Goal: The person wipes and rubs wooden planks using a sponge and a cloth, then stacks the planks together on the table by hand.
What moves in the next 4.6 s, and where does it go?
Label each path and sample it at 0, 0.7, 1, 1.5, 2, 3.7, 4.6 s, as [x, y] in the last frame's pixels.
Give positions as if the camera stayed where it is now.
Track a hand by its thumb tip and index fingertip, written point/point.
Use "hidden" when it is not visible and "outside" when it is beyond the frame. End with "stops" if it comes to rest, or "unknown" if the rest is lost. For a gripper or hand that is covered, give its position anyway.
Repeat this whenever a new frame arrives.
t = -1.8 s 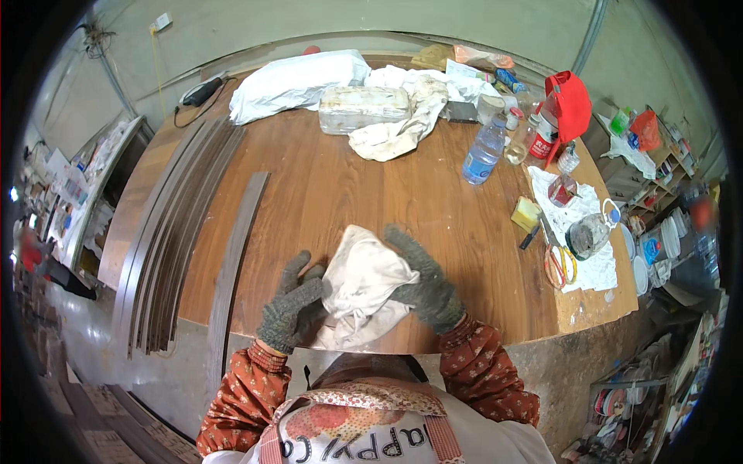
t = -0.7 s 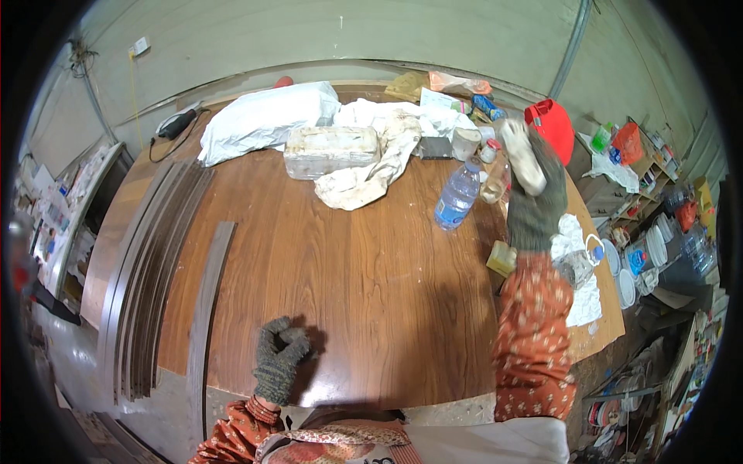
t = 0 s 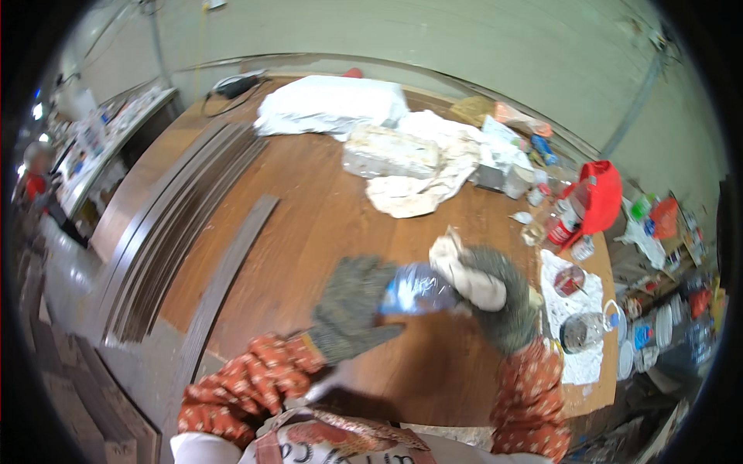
small stained white cloth: [464, 273] [406, 369] [515, 241] [540, 176] [232, 256] [262, 206] [240, 230]
clear plastic bottle with blue label: [418, 291] [346, 306] [465, 257] [500, 221] stops
grey wooden plank: [226, 276] [226, 276] [226, 276] [206, 324] [211, 323] [256, 326] [239, 342]
left hand: [400, 317]/[391, 268] [399, 333]/[398, 323] [409, 301]/[416, 273] [178, 415]/[155, 405] [206, 430]/[186, 412] [177, 440]/[165, 426] [165, 432]/[157, 418]
right hand: [459, 290]/[461, 262] [452, 332]/[440, 317] [512, 249]/[513, 229] [518, 177]/[519, 157] [240, 270]/[230, 258] [251, 248]/[242, 244] [246, 262]/[240, 245]

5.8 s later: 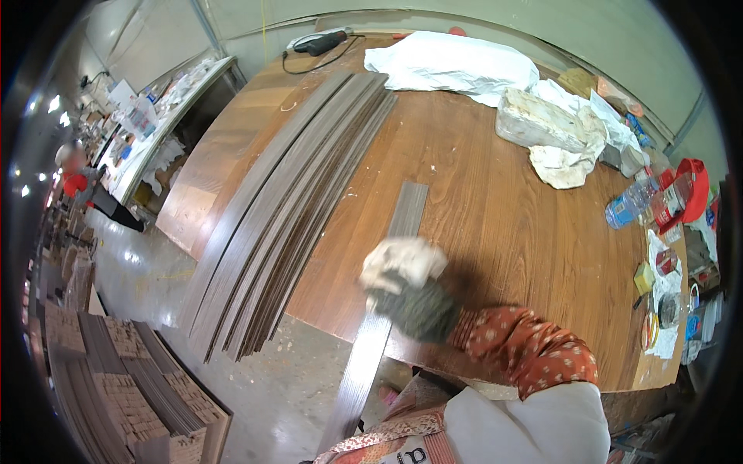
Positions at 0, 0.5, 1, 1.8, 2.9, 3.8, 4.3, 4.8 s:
small stained white cloth: [402, 262] [454, 169] [324, 385] [329, 374] [461, 270] [361, 302] [359, 302] [369, 287]
grey wooden plank: [375, 325] [386, 306] [384, 297] [392, 296] [361, 384] [394, 310] [407, 277] [402, 281]
left hand: [301, 441]/[295, 429] [307, 446]/[304, 434] [314, 450]/[315, 439] [319, 457]/[324, 444] [280, 444]/[259, 422] unknown
right hand: [415, 223]/[406, 210] [430, 189]/[434, 183] [338, 424]/[321, 411] [354, 405]/[336, 391] [400, 381]/[352, 362] [351, 355]/[348, 335] [364, 363]/[355, 334] [431, 303]/[440, 324]

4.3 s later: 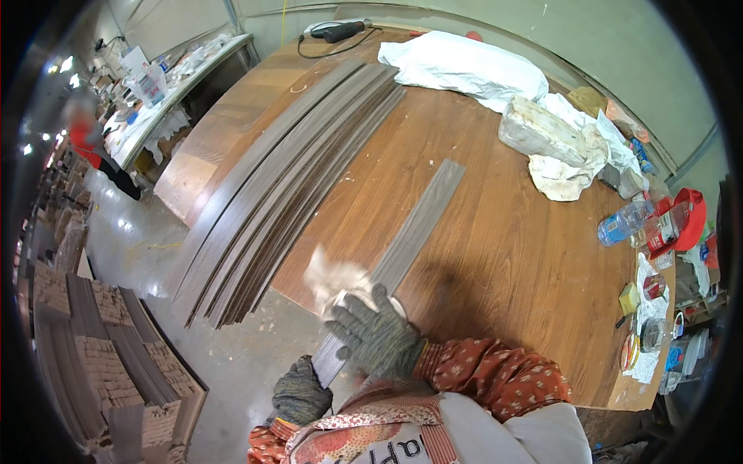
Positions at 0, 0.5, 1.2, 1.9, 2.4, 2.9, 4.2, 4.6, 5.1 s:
small stained white cloth: [342, 284] [354, 268] [324, 273] [447, 171] [404, 237] [519, 169] stops
grey wooden plank: [392, 267] [384, 270] [378, 273] [361, 300] [361, 318] [378, 237] [316, 206] stops
left hand: [325, 392]/[307, 362] [330, 419]/[336, 400] [329, 414]/[322, 389] [313, 429]/[294, 387] [299, 431]/[303, 394] [282, 398]/[324, 364] [175, 270]/[176, 262] [191, 278]/[191, 269] [166, 300]/[178, 291]
right hand: [341, 345]/[335, 316] [412, 291]/[419, 312] [351, 312]/[337, 287] [463, 193]/[462, 174] [395, 274]/[386, 250] [357, 277]/[354, 267] [282, 203]/[287, 204] [286, 207]/[291, 207] [374, 180]/[387, 170]

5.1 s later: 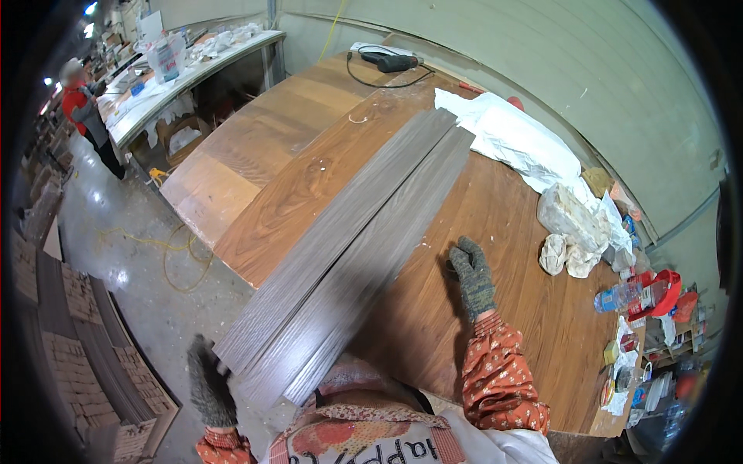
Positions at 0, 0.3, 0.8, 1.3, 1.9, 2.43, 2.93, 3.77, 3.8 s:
bundle of grey wooden planks: [374, 275] [374, 275] [374, 275] [395, 243] [405, 250] [410, 263] [409, 273] stops
grey wooden plank: hidden hidden hidden hidden [370, 255] [370, 255] [370, 255] [354, 250] [360, 262]
left hand: [195, 357]/[203, 341] [218, 380]/[238, 364] [248, 400]/[232, 382] [265, 397]/[246, 384] [298, 427]/[259, 396] [305, 434]/[268, 404] [246, 410]/[208, 385] [300, 330]/[267, 278] [307, 345]/[269, 292]
right hand: [453, 252]/[458, 240] [471, 194]/[480, 188] [482, 150]/[469, 157] [472, 127]/[461, 135] [480, 125]/[465, 128] [485, 132]/[468, 141] [495, 129]/[492, 128] [436, 187]/[403, 160] [436, 192]/[401, 164]

